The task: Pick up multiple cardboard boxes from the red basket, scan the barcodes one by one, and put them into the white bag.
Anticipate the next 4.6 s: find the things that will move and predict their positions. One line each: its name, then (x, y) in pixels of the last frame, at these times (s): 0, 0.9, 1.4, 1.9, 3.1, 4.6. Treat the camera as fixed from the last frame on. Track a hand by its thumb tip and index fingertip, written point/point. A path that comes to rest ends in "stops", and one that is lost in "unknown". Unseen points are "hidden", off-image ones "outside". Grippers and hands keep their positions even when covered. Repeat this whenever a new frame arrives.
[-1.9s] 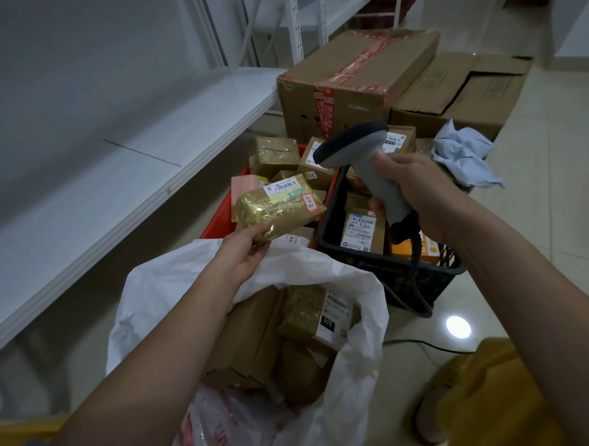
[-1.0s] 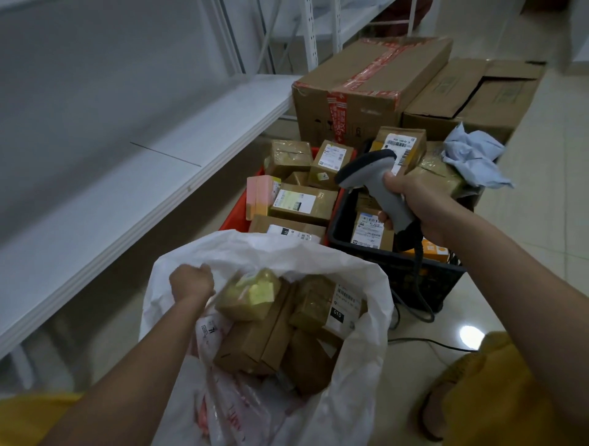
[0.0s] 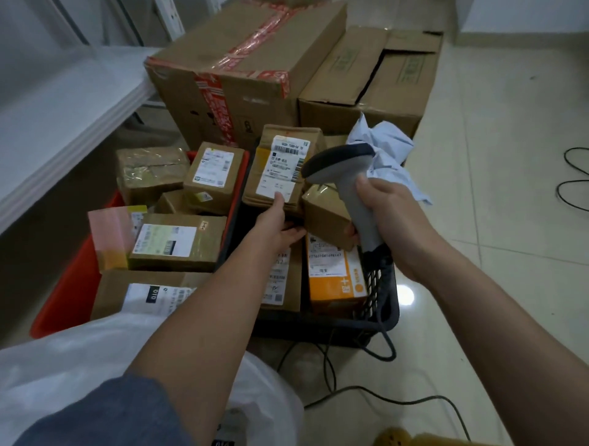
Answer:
gray barcode scanner: (350, 184) (342, 177) (337, 178) (321, 175) (235, 171) (273, 243)
cardboard box with white label and orange patch: (283, 168) (275, 180) (276, 189) (225, 211) (117, 255) outside
left hand: (285, 193)/(288, 212) (277, 194)/(277, 208) (276, 202)/(285, 206) (234, 225)/(218, 230) (140, 255)/(156, 256) (100, 381)/(86, 375)
right hand: (356, 172)/(343, 191) (345, 163)/(332, 181) (339, 163)/(328, 177) (326, 153)/(323, 170) (233, 133)/(221, 186) (264, 225)/(278, 237)

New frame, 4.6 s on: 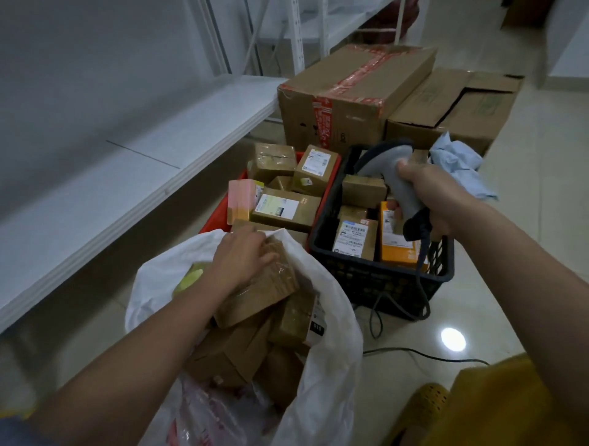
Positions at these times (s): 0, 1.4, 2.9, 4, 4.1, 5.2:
gray barcode scanner: (394, 175) (475, 155) (381, 175) (391, 154) (390, 154) (378, 173)
cardboard box with white label and orange patch: (258, 280) (268, 268) stops
small taped cardboard box with barcode label: hidden (425, 207) (352, 221) (299, 186) (298, 185) (242, 317)
left hand: (277, 245)/(267, 243) (418, 222)/(410, 179) (345, 213)/(340, 184) (306, 195)/(300, 198) (306, 195)/(300, 198) (229, 318)/(232, 282)
right hand: (395, 160)/(394, 176) (483, 140)/(472, 157) (377, 208)/(373, 171) (391, 147)/(378, 160) (392, 147)/(379, 159) (376, 163)/(371, 177)

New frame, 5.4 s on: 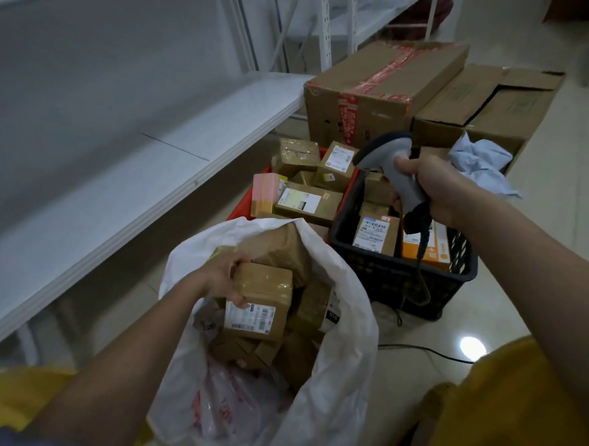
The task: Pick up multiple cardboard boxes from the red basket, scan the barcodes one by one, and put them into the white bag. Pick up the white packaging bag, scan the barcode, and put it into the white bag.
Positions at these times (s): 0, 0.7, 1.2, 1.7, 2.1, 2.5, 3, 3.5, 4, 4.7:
gray barcode scanner: (394, 168) (412, 168) (523, 159) (555, 157) (520, 161) (484, 162) (501, 159) (482, 173) (483, 163) (512, 182)
cardboard box with white label and orange patch: (276, 248) (293, 254) (260, 250) stops
white plastic mailer: (481, 164) (481, 164) (481, 164) (479, 158) (395, 191) (401, 194) (413, 187) (422, 212) (425, 200) (438, 235)
left hand: (247, 306)/(250, 264) (297, 275)/(298, 229) (423, 209)/(421, 193) (451, 208)/(458, 185) (355, 208)/(330, 200) (362, 224)/(373, 212) (377, 202)/(378, 210) (399, 209)/(393, 212) (415, 178)/(411, 194) (411, 196)/(397, 214)
right hand: (392, 158)/(387, 176) (410, 159)/(402, 172) (524, 152)/(508, 163) (556, 152)/(546, 159) (522, 151)/(512, 164) (483, 154)/(475, 166) (506, 151)/(496, 160) (466, 170)/(472, 181) (454, 163)/(478, 169) (485, 187)/(502, 191)

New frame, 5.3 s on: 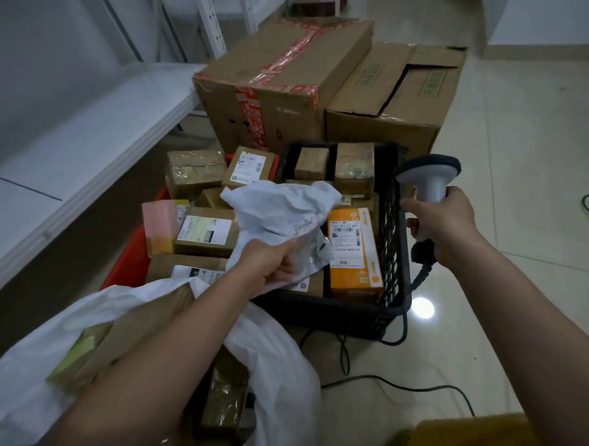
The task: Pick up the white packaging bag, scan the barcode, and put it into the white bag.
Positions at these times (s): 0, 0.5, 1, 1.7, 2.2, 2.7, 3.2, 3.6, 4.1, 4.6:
gray barcode scanner: (429, 186) (367, 197) (361, 181) (378, 163) (318, 240) (272, 353) (307, 318) (306, 285) (326, 319) (349, 305)
white plastic mailer: (281, 225) (285, 222) (259, 197) (257, 205) hidden hidden hidden outside hidden hidden
large white woven sack: (166, 368) (166, 368) (166, 368) (166, 368) (166, 368) (190, 434) (198, 419) (195, 429) (203, 434) (200, 436)
left hand: (297, 241)/(292, 262) (274, 249)/(272, 255) (255, 224)/(244, 218) (258, 215)/(246, 212) (94, 284)/(66, 252) outside outside/(170, 384) outside/(214, 415) outside/(195, 376) outside/(212, 381)
right hand: (403, 199)/(422, 194) (362, 182)/(360, 205) (367, 166)/(355, 187) (385, 145)/(368, 170) (289, 276)/(303, 264) (240, 382)/(256, 355) (279, 350)/(277, 351) (282, 321)/(290, 312) (299, 354)/(306, 335) (305, 344)/(322, 315)

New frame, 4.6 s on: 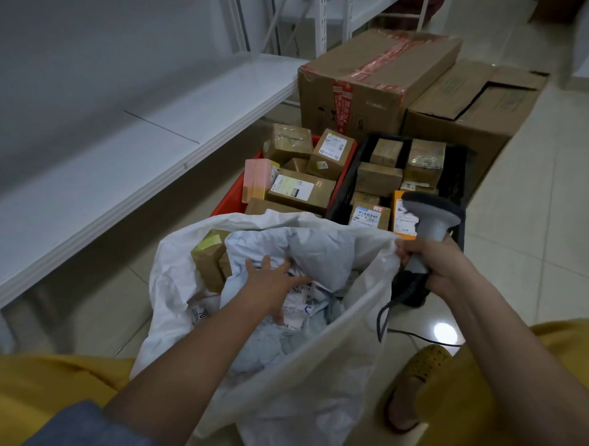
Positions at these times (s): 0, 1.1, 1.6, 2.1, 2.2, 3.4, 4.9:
gray barcode scanner: (430, 225) (392, 236) (396, 187) (411, 128) (414, 138) (375, 176) (278, 112)
white plastic mailer: (287, 287) (217, 269) stops
large white woven sack: (267, 336) (280, 340) (275, 317) (270, 301) (271, 298) (277, 318) (210, 272)
left hand: (280, 324)/(310, 273) (162, 292)/(176, 298) (131, 244)/(124, 250) (65, 190)/(59, 196) (74, 197)/(67, 208) (158, 281)/(94, 261) outside
right hand: (394, 246)/(405, 235) (370, 238)/(374, 240) (364, 208)/(384, 198) (377, 164)/(408, 135) (381, 170)/(410, 142) (364, 199)/(378, 176) (254, 132)/(282, 109)

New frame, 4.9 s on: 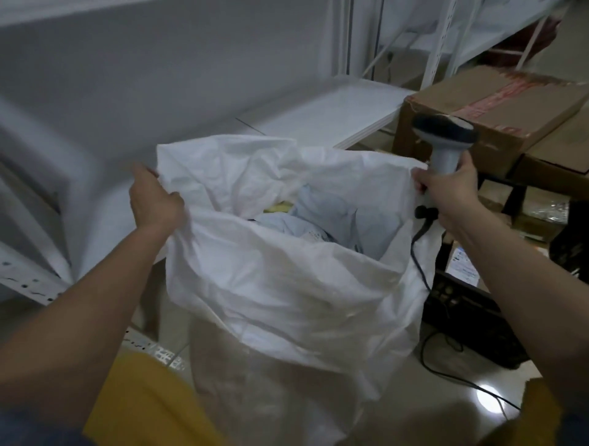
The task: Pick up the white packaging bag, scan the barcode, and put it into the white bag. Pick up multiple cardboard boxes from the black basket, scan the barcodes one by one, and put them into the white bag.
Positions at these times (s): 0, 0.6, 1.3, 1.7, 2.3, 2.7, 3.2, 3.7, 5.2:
gray barcode scanner: (444, 152) (453, 217) (461, 251) (472, 219) (522, 246) (567, 216) (583, 238) (588, 223) outside
cardboard box with blue-and-white label: (475, 265) (475, 265) (475, 265) (475, 265) (475, 265) (475, 265) (482, 265) (497, 265) (475, 194)
large white woven sack: (290, 280) (301, 308) (284, 311) (285, 307) (273, 297) stops
left hand: (170, 193)/(154, 177) (216, 259)/(208, 250) (324, 356)/(328, 340) (313, 297)/(306, 303) (372, 257)/(373, 244) (438, 216)/(410, 226) (477, 257)/(460, 256) (485, 273)/(467, 262) (470, 211)/(437, 207)
right hand: (415, 167)/(444, 149) (426, 237)/(451, 223) (436, 262)/(453, 257) (452, 233)/(470, 221) (501, 239)/(506, 254) (556, 208)/(547, 221) (572, 229)/(572, 240) (578, 218)/(573, 226) outside

